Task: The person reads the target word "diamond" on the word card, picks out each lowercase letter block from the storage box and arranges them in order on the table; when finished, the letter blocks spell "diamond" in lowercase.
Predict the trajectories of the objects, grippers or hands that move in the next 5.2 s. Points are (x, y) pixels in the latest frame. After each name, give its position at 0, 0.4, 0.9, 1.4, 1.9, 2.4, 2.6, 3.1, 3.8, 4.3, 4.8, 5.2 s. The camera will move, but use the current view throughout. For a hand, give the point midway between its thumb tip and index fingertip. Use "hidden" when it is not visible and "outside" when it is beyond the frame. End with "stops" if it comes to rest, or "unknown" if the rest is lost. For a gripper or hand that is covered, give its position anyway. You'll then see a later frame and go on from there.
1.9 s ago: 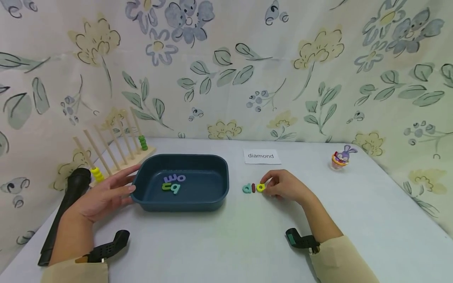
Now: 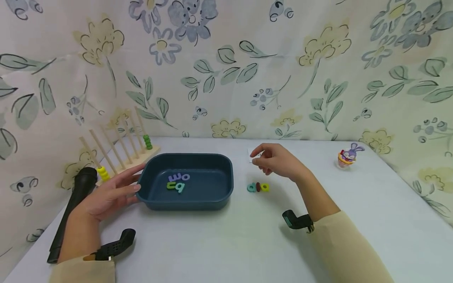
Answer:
purple letter m block: (175, 178) (175, 178) (175, 178) (175, 178) (175, 178) (175, 178) (174, 178) (174, 178) (176, 177) (174, 174) (176, 169) (188, 171)
right hand: (252, 160) (228, 155) (204, 156) (190, 160) (178, 172) (176, 174) (174, 176) (174, 179) (175, 179) (173, 176) (175, 171) (190, 173)

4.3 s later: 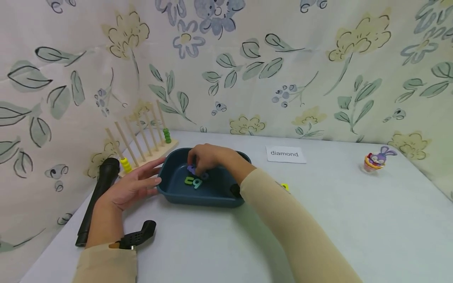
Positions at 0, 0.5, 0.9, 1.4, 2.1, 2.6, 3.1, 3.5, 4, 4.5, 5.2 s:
purple letter m block: (193, 169) (196, 165) (208, 168) (221, 163) (237, 157) (256, 158) (267, 163) (276, 167) (283, 174) (288, 176) (297, 180)
right hand: (192, 171) (195, 167) (209, 170) (221, 166) (236, 159) (257, 160) (268, 165) (276, 167) (283, 172) (289, 174) (300, 182)

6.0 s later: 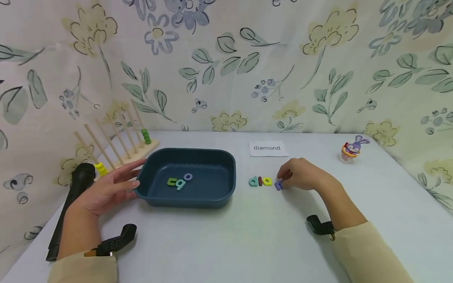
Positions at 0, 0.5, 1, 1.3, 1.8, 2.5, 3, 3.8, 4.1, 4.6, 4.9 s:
right hand: (280, 185) (280, 184) (279, 183) (279, 183) (278, 183) (276, 176) (268, 159) (242, 152) (231, 151) (208, 151) (196, 154)

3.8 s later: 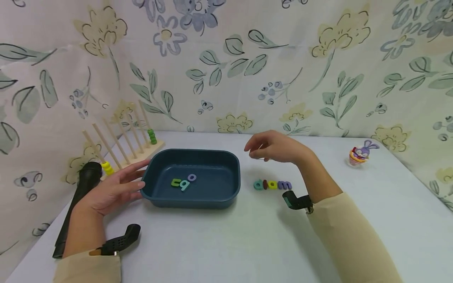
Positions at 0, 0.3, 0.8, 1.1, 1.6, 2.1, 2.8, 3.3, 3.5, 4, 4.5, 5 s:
lavender letter o block: (192, 178) (192, 178) (192, 178) (192, 178) (192, 178) (192, 178) (192, 177) (191, 178) (191, 177) (189, 173) (192, 164) (204, 160)
right hand: (248, 154) (237, 153) (213, 153) (202, 156) (191, 165) (189, 174) (191, 179) (191, 180) (192, 180) (189, 175) (188, 166) (201, 162)

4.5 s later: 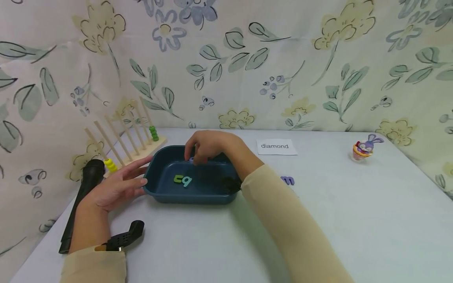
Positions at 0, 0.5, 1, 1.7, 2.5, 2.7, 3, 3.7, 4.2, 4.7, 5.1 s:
lavender letter o block: (193, 160) (205, 156) (214, 153) (222, 148) (242, 152) (248, 153) (260, 157) (286, 167) (301, 173) (299, 180) (299, 180)
right hand: (189, 162) (202, 158) (213, 154) (219, 151) (240, 155) (247, 157) (259, 161) (286, 171) (299, 177) (299, 181) (298, 182)

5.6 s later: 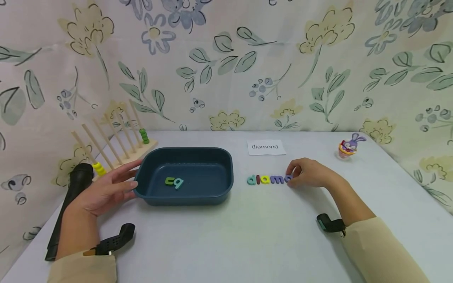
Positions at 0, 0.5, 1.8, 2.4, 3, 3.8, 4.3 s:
right hand: (288, 181) (290, 177) (220, 153) (187, 155) (170, 165) (166, 180) (171, 181)

